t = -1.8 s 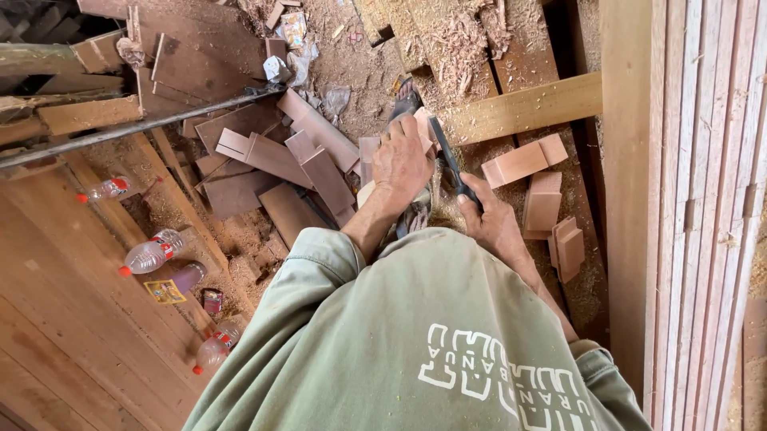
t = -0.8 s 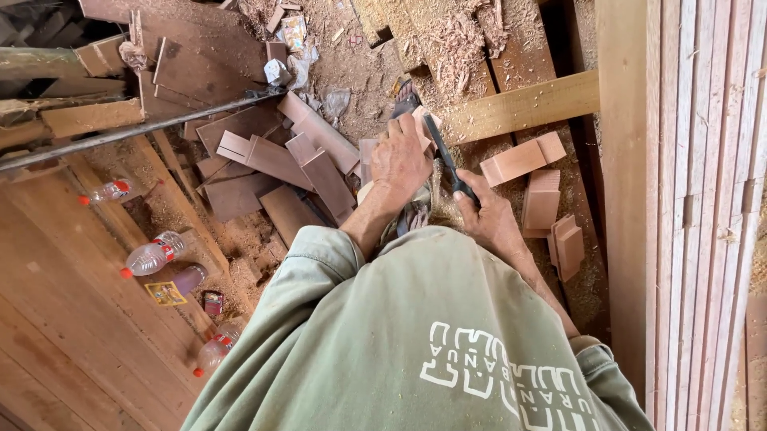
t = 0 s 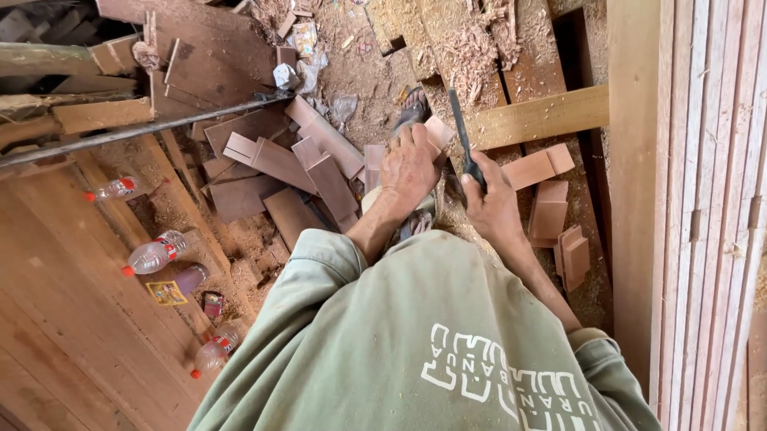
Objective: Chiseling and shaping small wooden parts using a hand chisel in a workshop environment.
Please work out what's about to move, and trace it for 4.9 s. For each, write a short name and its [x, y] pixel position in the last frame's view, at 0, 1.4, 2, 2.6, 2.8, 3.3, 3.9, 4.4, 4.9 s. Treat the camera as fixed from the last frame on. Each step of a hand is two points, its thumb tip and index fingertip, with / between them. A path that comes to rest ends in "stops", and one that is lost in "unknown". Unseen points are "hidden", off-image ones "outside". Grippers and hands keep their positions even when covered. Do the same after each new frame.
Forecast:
hand file with black and yellow handle: [465, 146] [466, 193] [464, 191] [464, 190] [463, 190] [462, 193] [455, 181] [454, 169] [453, 165]
right hand: [465, 176]/[465, 153] [480, 231]/[480, 207] [482, 236]/[480, 210] [482, 236]/[481, 210] [481, 235]/[480, 210] [478, 234]/[478, 209] [462, 212]/[462, 190] [464, 203]/[460, 181] [464, 203]/[462, 180]

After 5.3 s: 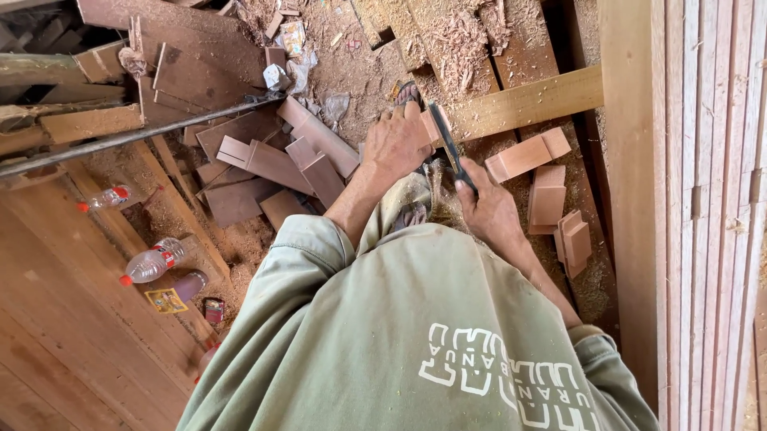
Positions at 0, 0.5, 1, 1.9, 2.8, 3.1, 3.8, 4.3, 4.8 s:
hand file with black and yellow handle: [452, 153] [468, 149] [531, 142] [558, 153] [520, 208] [494, 290] [542, 319] [569, 337] [569, 337]
small tenoned wooden block: [427, 127] [429, 127] [437, 143] [467, 144] [428, 55] [517, 95] [515, 163] [528, 200] [499, 197]
left hand: [430, 149]/[413, 124] [431, 151]/[412, 128] [464, 167]/[445, 118] [457, 97]/[463, 111] [467, 8]/[457, 39] [525, 119]/[527, 95] [544, 154]/[530, 152] [547, 190]/[539, 189] [528, 186]/[515, 188]
right hand: [461, 182]/[459, 160] [472, 180]/[472, 157] [504, 177]/[535, 152] [526, 181]/[549, 160] [482, 212]/[497, 206] [482, 273]/[485, 279] [541, 313]/[540, 325] [554, 316]/[570, 341] [533, 268]/[547, 267]

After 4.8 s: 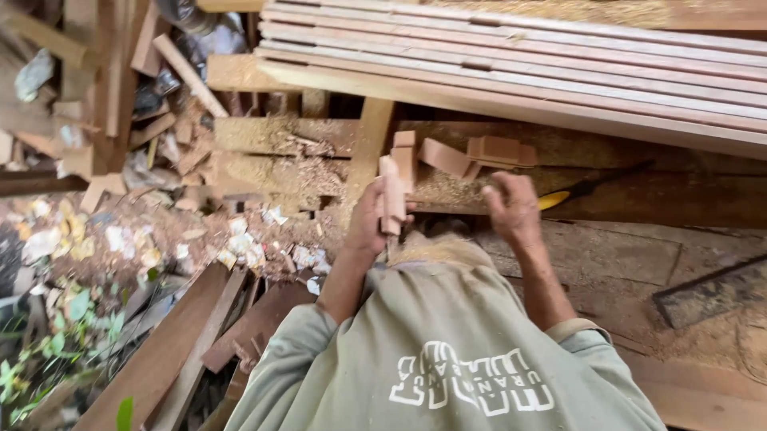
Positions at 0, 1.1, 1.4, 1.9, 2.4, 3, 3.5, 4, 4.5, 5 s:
small tenoned wooden block: [391, 196] [300, 186] [263, 229] [310, 310] [290, 301] [253, 303] [254, 291] stops
folded dark red sandpaper: hidden hidden hidden hidden [147, 137] [158, 134] [166, 131] [205, 133] [185, 136] [150, 98]
left hand: [385, 176]/[397, 181] [304, 176]/[300, 186] [263, 223]/[263, 228] [312, 297]/[318, 309] [290, 291]/[295, 307] [249, 293]/[261, 309] [250, 284]/[262, 298] stops
right hand: [487, 191]/[495, 179] [466, 78]/[492, 71] [450, 17]/[470, 7] [412, 42]/[423, 30] [179, 135]/[184, 124] [219, 112]/[229, 104] [186, 131]/[190, 122] [228, 131]/[221, 119] [204, 140]/[211, 127] [170, 109]/[177, 87]

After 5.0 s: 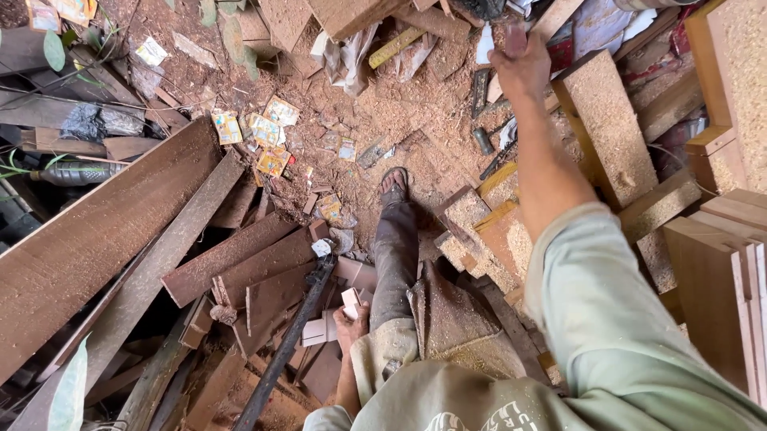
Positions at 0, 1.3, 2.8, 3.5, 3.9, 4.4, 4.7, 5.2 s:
small tenoned wooden block: [351, 304] [647, 430] outside outside outside outside outside outside
folded dark red sandpaper: [513, 40] outside outside outside outside outside outside outside
left hand: [366, 302]/[351, 308] [625, 408]/[600, 355] outside/[658, 426] outside/[648, 422] outside/[644, 415] outside/[632, 416] outside/[661, 426] outside
right hand: [488, 53]/[523, 36] outside outside outside outside outside outside outside

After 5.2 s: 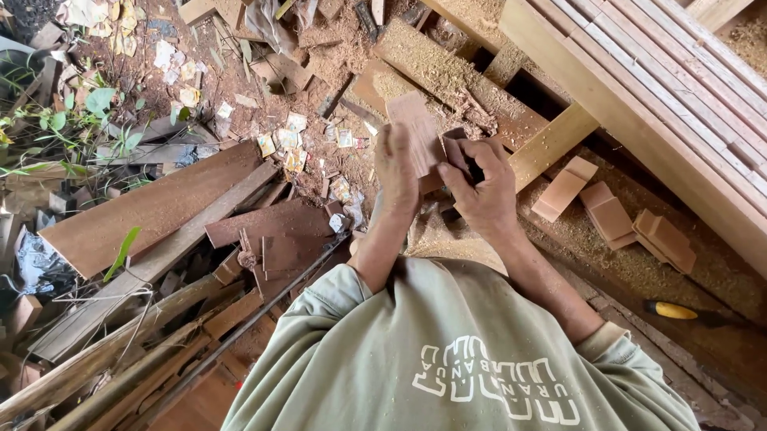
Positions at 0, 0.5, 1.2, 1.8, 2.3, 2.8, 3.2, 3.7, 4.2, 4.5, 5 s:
small tenoned wooden block: [417, 134] [407, 136] [401, 128] [385, 114] [516, 166] [517, 171] [521, 169] [527, 166] stops
small tenoned wooden block: [564, 188] [564, 188] [564, 188] [564, 188] [564, 188] [567, 184] [538, 146] [460, 142] [437, 140] [442, 139] [459, 135]
folded dark red sandpaper: [458, 153] [433, 159] [422, 165] [463, 203] [581, 197] [570, 198] [548, 180] [480, 182] [461, 172] [499, 168] [500, 150]
left hand: [397, 113]/[406, 114] [385, 122]/[400, 125] [394, 115]/[405, 117] [364, 98]/[371, 99] [537, 185]/[505, 156] [534, 184]/[501, 150] [532, 137]/[524, 149] [441, 133]/[451, 132] [419, 131]/[439, 138] [425, 122]/[436, 126] [459, 122]/[454, 127]
right hand: [441, 166]/[455, 152] [436, 172]/[435, 160] [427, 175]/[422, 167] [470, 210]/[464, 209] [545, 198]/[586, 196] [541, 207]/[573, 195] [520, 199]/[551, 180] [478, 198]/[480, 175] [463, 194]/[457, 177] [481, 183]/[490, 170] [493, 161]/[498, 141]

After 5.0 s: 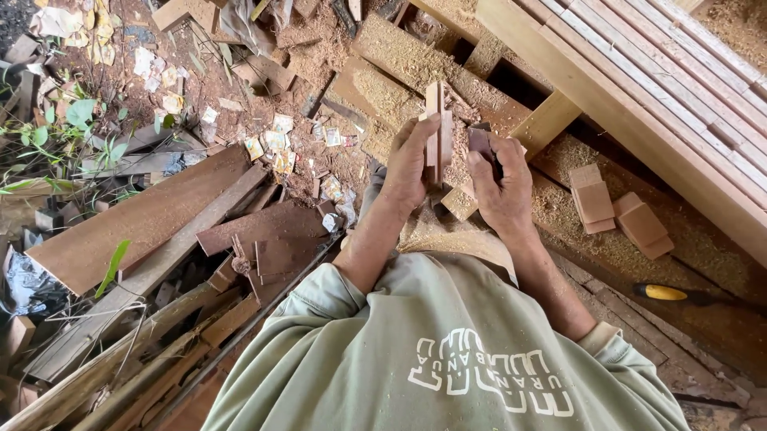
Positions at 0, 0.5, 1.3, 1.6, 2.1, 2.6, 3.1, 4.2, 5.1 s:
small tenoned wooden block: [437, 131] [460, 125] [511, 150] [514, 162] stops
small tenoned wooden block: [592, 199] [592, 199] [586, 187] [589, 193] [551, 175] [467, 136] [452, 131] [407, 115] [438, 126]
folded dark red sandpaper: [481, 144] [476, 137] [602, 191] [614, 197] [584, 177] [503, 150] [474, 148] [456, 207] [462, 159]
left hand: [437, 117]/[434, 122] [450, 116]/[458, 124] [515, 170]/[483, 141] [519, 184]/[488, 153] [512, 161]/[487, 141] [451, 115]/[458, 125] [441, 114]/[457, 123] [373, 90]/[419, 102] [416, 120]/[429, 117]
right hand: [474, 155]/[477, 134] [469, 150]/[469, 125] [574, 211]/[603, 186] [582, 198]/[614, 184] [554, 183]/[572, 162] [486, 170]/[500, 140] [469, 163]/[467, 141] [462, 215]/[462, 205] [451, 178]/[458, 154]

